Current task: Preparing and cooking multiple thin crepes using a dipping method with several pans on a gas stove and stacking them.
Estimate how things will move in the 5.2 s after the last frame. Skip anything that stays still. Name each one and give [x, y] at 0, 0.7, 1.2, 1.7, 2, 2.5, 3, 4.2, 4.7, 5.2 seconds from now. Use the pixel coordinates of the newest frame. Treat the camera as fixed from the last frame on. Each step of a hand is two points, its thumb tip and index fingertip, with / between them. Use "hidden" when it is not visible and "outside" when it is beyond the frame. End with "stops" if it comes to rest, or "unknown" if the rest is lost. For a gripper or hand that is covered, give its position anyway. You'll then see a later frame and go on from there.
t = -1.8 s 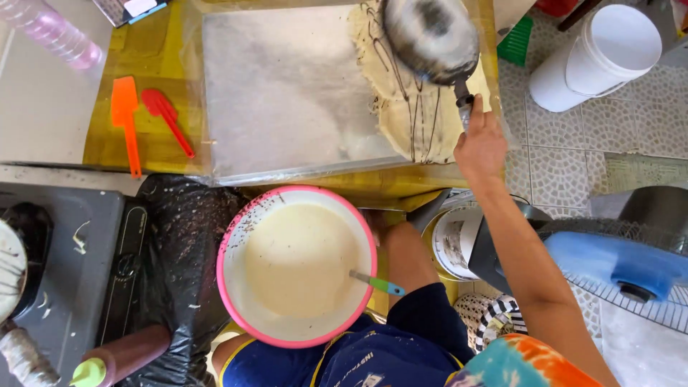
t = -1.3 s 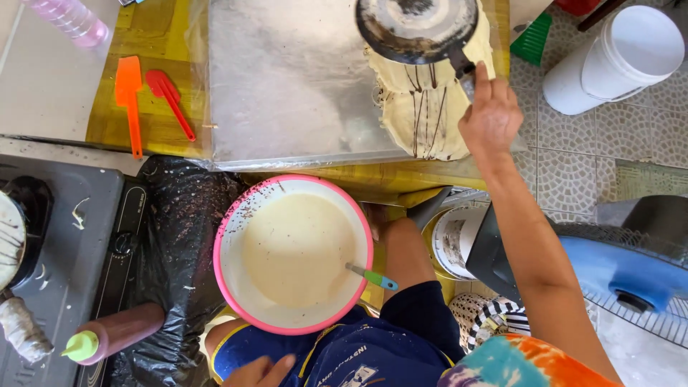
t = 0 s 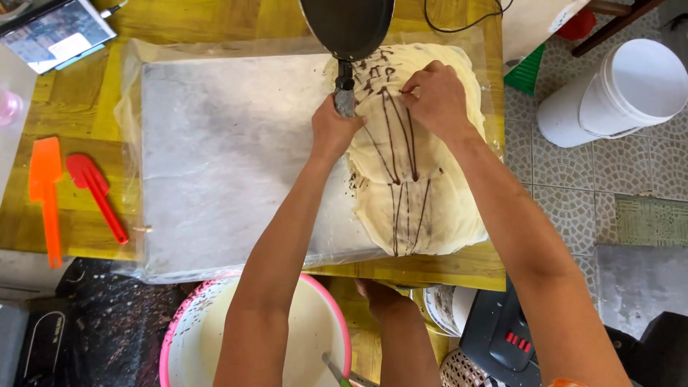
small black frying pan with wrapped handle: [346, 16] [362, 21] [361, 29] [114, 276] outside outside outside hidden [181, 349] outside
red spatula: [97, 193] [97, 193] [97, 193] [97, 193] [97, 193] [97, 193] hidden [110, 166] [230, 205] outside
thin crepe with chocolate stripes: [396, 138] [412, 175] [391, 142] stops
left hand: [368, 118]/[351, 103] [365, 148]/[353, 120] [373, 135]/[356, 115] outside outside outside outside unknown
right hand: [400, 96]/[404, 93] [436, 140]/[430, 113] [426, 129]/[424, 116] [316, 299]/[314, 282] outside outside outside [109, 230]/[86, 211] [234, 275]/[216, 258] outside

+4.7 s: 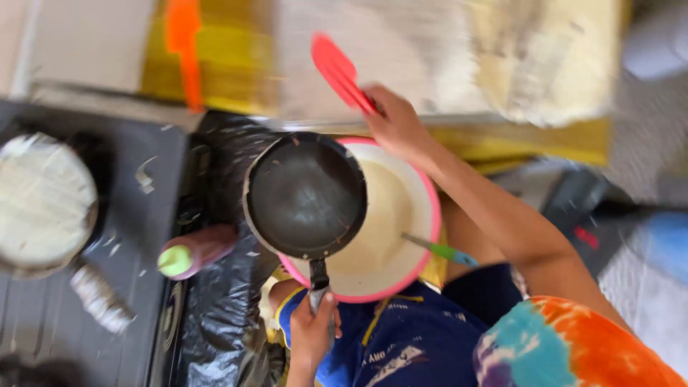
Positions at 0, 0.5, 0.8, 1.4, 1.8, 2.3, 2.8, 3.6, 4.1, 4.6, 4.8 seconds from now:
small black frying pan with wrapped handle: [305, 196] [598, 325] [617, 341] [413, 247] [297, 287] [298, 286] [324, 274] [315, 250] [314, 227] [377, 246] [386, 258]
red spatula: [342, 75] [606, 343] [602, 363] [518, 225] [252, 123] [237, 81] stops
metal ladle with green handle: [437, 248] [437, 248] [437, 248] [437, 248] [437, 248] [437, 248] [425, 225] [392, 230] [393, 227] [413, 215] [415, 211]
left hand: [330, 293]/[333, 310] [546, 353]/[522, 361] [569, 356]/[545, 364] outside/[409, 385] [348, 374]/[340, 364] [346, 366]/[342, 359] [343, 357]/[327, 365] [329, 312]/[337, 325] [360, 306]/[370, 308] [374, 297]/[378, 314] [389, 321]/[381, 335]
right hand: [373, 115]/[355, 101] [620, 374]/[615, 362] [606, 382]/[598, 378] [530, 271]/[525, 249] [265, 149]/[265, 149] [366, 222]/[358, 202] [454, 237]/[451, 236] [475, 266]/[450, 259] [488, 279]/[460, 272] [493, 270]/[478, 252] [487, 266]/[475, 242]

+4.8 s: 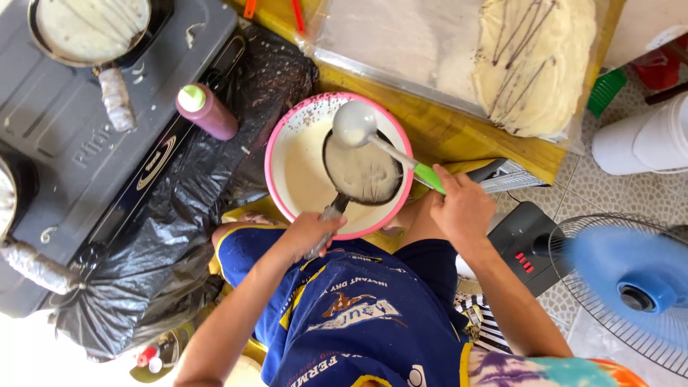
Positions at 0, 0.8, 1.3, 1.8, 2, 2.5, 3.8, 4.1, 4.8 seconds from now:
small black frying pan with wrapped handle: [362, 167] [331, 166] [334, 174] [323, 162] [339, 160] [50, 152] hidden hidden outside
small black frying pan with wrapped handle: [5, 199] [5, 199] [5, 199] [5, 199] [5, 199] outside [522, 35] [527, 21] [227, 64]
metal ladle with green handle: [396, 154] [419, 157] [386, 207] [399, 211] stops
thin crepe with chocolate stripes: [5, 199] [5, 199] [5, 199] [5, 199] [5, 199] outside hidden [511, 53] [511, 53]
left hand: [345, 220]/[334, 235] [318, 231]/[301, 236] [302, 230]/[287, 239] [323, 226]/[313, 231] [331, 220]/[333, 228] [143, 232]/[162, 245] unknown
right hand: [440, 193]/[436, 168] [455, 190]/[453, 169] [406, 217]/[394, 210] [318, 224]/[313, 212] [127, 253]/[134, 250] outside [530, 124]/[554, 88] [546, 110]/[565, 72] [321, 151]/[308, 185]

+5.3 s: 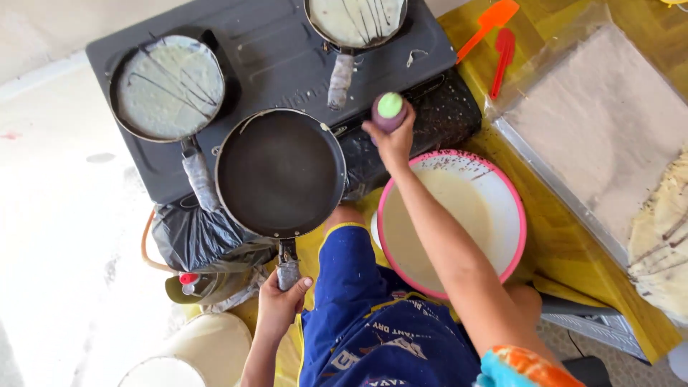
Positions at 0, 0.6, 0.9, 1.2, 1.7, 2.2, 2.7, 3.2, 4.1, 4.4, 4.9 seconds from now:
small black frying pan with wrapped handle: [281, 173] [448, 231] [461, 225] [448, 209] [273, 164] [429, 204] [513, 255] [472, 230] [426, 213] [416, 208] [444, 205]
chocolate squeeze bottle with green cap: [389, 113] [486, 228] [524, 243] [541, 245] [381, 129] [375, 128] stops
metal ladle with green handle: [483, 296] [483, 296] [483, 296] [483, 296] [483, 296] [483, 296] [483, 296] [483, 296] [476, 290] [477, 269] [505, 267]
left hand: [312, 278]/[297, 284] [409, 290]/[398, 301] [418, 289]/[407, 299] [404, 280]/[396, 291] [299, 279]/[294, 293] [389, 305]/[374, 316] [448, 317]/[431, 323] [423, 301]/[408, 316] [390, 283]/[374, 297] [375, 270]/[353, 277] [400, 250]/[381, 262]
right hand: [364, 124]/[404, 101] [484, 255]/[493, 223] [514, 261]/[529, 235] [515, 241]/[536, 216] [362, 141]/[397, 113] [599, 212]/[602, 210] outside outside [484, 299]/[504, 302] [491, 284]/[498, 292] [555, 322]/[559, 300]

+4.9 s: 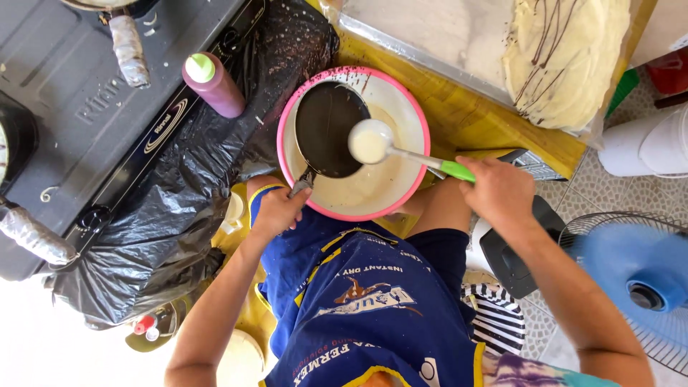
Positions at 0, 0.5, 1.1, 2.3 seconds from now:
small black frying pan with wrapped handle: [332, 129] [312, 113] [346, 92] [375, 121]
metal ladle with green handle: [417, 158] [401, 117] [392, 145] [437, 123]
left hand: [310, 193]/[299, 213] [301, 178]/[302, 199] [344, 178]/[348, 197] [342, 196]/[336, 213]
right hand: [462, 184]/[459, 163] [452, 156]/[445, 135] [449, 176]/[437, 159] [468, 163]/[478, 140]

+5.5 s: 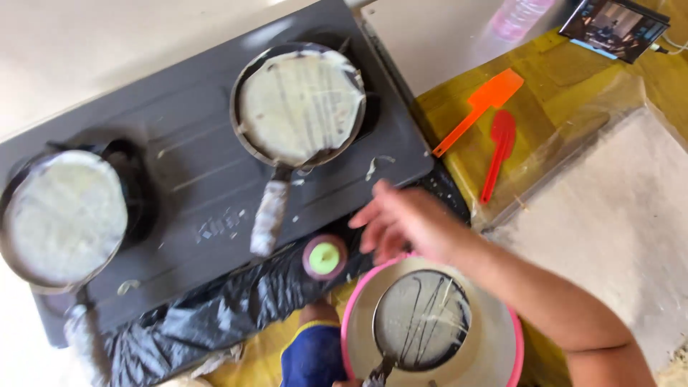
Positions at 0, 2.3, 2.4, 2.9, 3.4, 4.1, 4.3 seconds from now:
small black frying pan with wrapped handle: [299, 105] outside outside [408, 254] [195, 331] outside outside
chocolate squeeze bottle with green cap: [325, 258] [325, 258] [325, 258] [329, 255] [333, 252] outside outside
right hand: [385, 186]/[359, 211] outside outside outside [304, 266]/[358, 233] outside outside

